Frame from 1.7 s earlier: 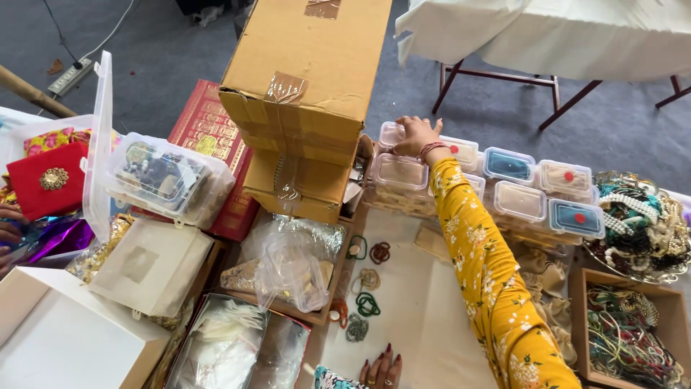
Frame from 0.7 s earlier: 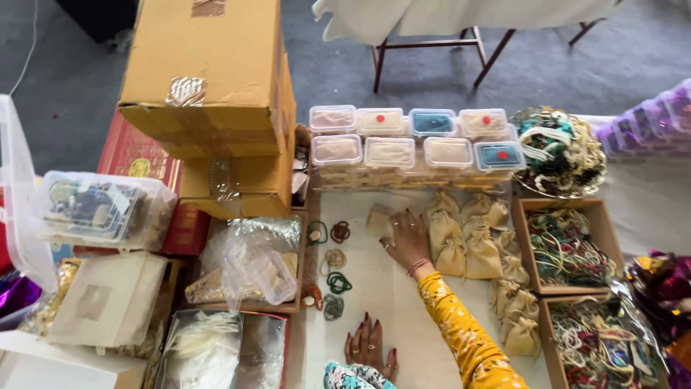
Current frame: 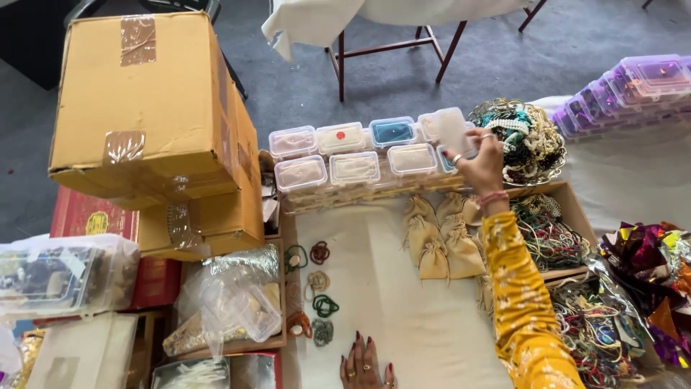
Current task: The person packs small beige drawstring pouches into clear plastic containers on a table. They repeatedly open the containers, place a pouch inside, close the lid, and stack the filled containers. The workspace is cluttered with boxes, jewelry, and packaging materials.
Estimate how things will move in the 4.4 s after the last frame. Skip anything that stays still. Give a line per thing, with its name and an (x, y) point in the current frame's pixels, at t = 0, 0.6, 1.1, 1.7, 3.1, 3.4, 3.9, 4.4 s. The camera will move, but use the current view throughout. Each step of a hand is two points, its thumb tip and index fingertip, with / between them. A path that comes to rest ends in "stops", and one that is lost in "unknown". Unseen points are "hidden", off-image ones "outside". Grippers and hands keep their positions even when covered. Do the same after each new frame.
clear lidded container with beige pouch: (453, 132) (475, 126) stops
small clear hinged plastic container: hidden hidden hidden (225, 283) (276, 314) (413, 374) (395, 378) (404, 350)
left hand: (389, 363)/(368, 340) (393, 364)/(372, 341) (389, 360)/(367, 336) (356, 353)/(343, 338) (273, 347)/(266, 329) outside/(406, 374) (386, 374)/(364, 348) (398, 374)/(390, 337)
right hand: (442, 154)/(464, 136) (458, 142)/(487, 128) (407, 351)/(413, 333) outside/(448, 373) outside/(437, 375) (400, 370)/(396, 338) (423, 368)/(412, 344) (402, 306)/(402, 283)

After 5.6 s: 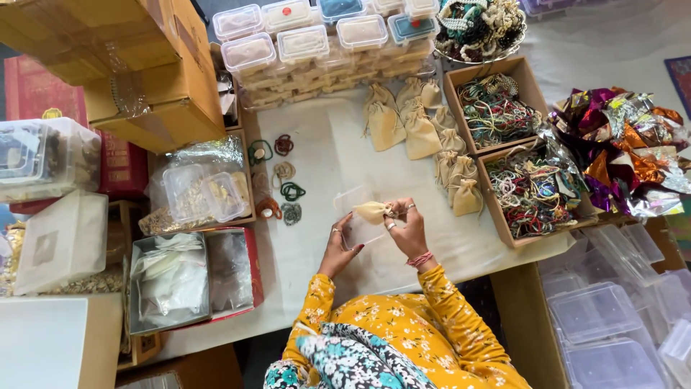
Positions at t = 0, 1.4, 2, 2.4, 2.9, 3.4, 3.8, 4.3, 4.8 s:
beige drawstring pouch: (373, 212) (362, 232) (364, 232) (368, 231) (365, 229) (365, 232) (358, 232) stops
left hand: (363, 246)/(350, 214) (348, 245)/(347, 216) (353, 237)/(355, 226) (356, 237)/(355, 227) (358, 239)/(357, 225) (356, 240)/(355, 233) (352, 239)/(352, 227) (356, 245)/(349, 222) (363, 252)/(359, 231)
right hand: (386, 217)/(393, 209) (366, 243)/(362, 232) (361, 239)/(362, 228) (364, 238)/(365, 229) (367, 234)/(369, 225) (363, 232)/(368, 216) (360, 245)/(360, 228) (363, 237)/(359, 229) (369, 233)/(367, 227)

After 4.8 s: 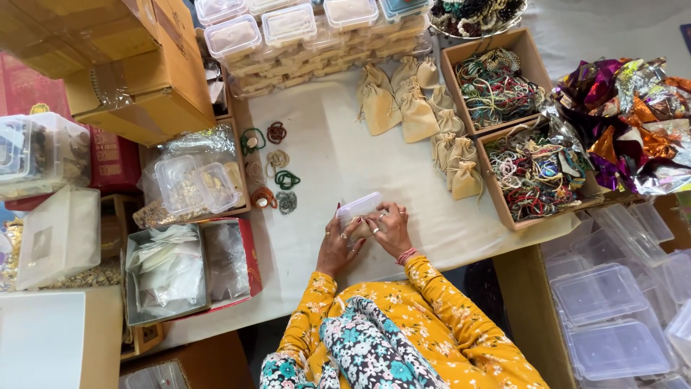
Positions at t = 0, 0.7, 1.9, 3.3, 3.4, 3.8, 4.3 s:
small clear hinged plastic container: (360, 218) (353, 221) (352, 221) (324, 123) (322, 117) stops
beige drawstring pouch: (357, 227) (353, 222) (352, 222) (324, 124) (322, 118) stops
beige drawstring pouch: (380, 109) (380, 109) (380, 109) (380, 109) (380, 109) (380, 109) (397, 125)
left hand: (362, 242)/(358, 220) (359, 236)/(328, 213) (347, 239)/(341, 217) (356, 245)/(334, 218) (355, 246)/(334, 220) (353, 248)/(336, 220) (351, 238)/(336, 214)
right hand: (369, 222)/(366, 217) (387, 224)/(376, 209) (368, 239)/(362, 217) (341, 139)/(334, 118) (340, 133)/(332, 112) (346, 131)/(344, 104) (391, 165)/(392, 145)

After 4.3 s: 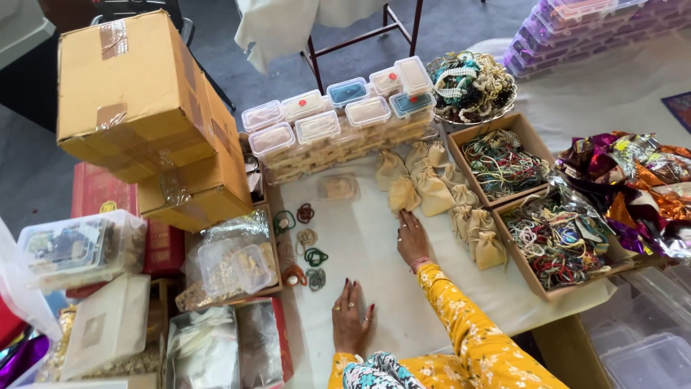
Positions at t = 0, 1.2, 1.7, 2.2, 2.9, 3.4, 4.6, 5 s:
beige drawstring pouch: (403, 196) (402, 296) (399, 308) (397, 300) (396, 305) (397, 314) (400, 292) (395, 308)
small clear hinged plastic container: (252, 268) (252, 268) (252, 268) (252, 268) (252, 268) (252, 268) (322, 263) (374, 282)
left hand: (371, 306)/(354, 282) (393, 298)/(397, 289) (385, 291)/(390, 289) (390, 296)/(387, 289) (389, 296)/(384, 292) (398, 302)/(393, 297) (335, 273)/(310, 255) (371, 291)/(365, 274)
right hand: (402, 230)/(400, 212) (395, 307)/(399, 271) (400, 301)/(396, 291) (406, 300)/(408, 273) (390, 315)/(393, 282) (400, 317)/(392, 294) (408, 293)/(411, 283) (403, 312)/(394, 281)

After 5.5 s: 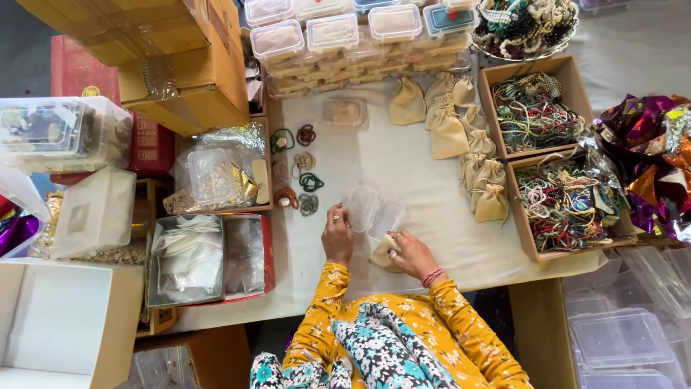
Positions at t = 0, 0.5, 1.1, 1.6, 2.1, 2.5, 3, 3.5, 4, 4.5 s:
beige drawstring pouch: (385, 253) (385, 258) (383, 237) (384, 240) (383, 239) (386, 244) (381, 247) (382, 250) (382, 240) (382, 237)
small clear hinged plastic container: (376, 214) (382, 215) (383, 218) (384, 223) (384, 225) (386, 230) (383, 233) (384, 236) (384, 226) (383, 226)
left hand: (345, 215)/(344, 212) (379, 232)/(364, 198) (365, 224)/(364, 212) (382, 251)/(377, 233) (372, 231)/(365, 235) (376, 237)/(368, 238) (375, 239)/(366, 237) (373, 239)/(361, 224) (375, 238)/(365, 218) (372, 235)/(354, 207)
right hand: (390, 252)/(388, 235) (389, 259)/(385, 243) (403, 246)/(396, 235) (399, 250)/(394, 237) (396, 239)/(396, 235) (395, 239)/(397, 238) (389, 243)/(393, 233) (393, 264)/(393, 246) (396, 248)/(389, 236) (393, 238)/(413, 213)

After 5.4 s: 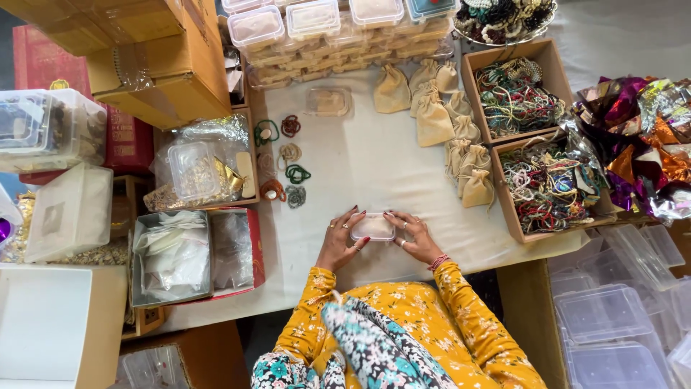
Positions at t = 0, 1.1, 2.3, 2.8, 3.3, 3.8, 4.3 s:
beige drawstring pouch: (373, 228) (375, 230) (375, 230) (378, 229) (379, 225) (374, 170) (350, 128)
small clear hinged plastic container: (373, 227) (375, 229) (375, 229) (378, 228) (378, 224) (375, 169) (351, 127)
left hand: (366, 239)/(363, 214) (365, 244)/(366, 218) (370, 247)/(369, 216) (369, 247)/(367, 219) (367, 253)/(350, 227) (367, 255)/(356, 228) (369, 261)/(357, 233)
right hand: (394, 241)/(384, 215) (392, 244)/(384, 218) (388, 244)/(387, 218) (390, 242)/(385, 214) (393, 237)/(389, 210) (383, 184)/(386, 155) (360, 141)/(363, 114)

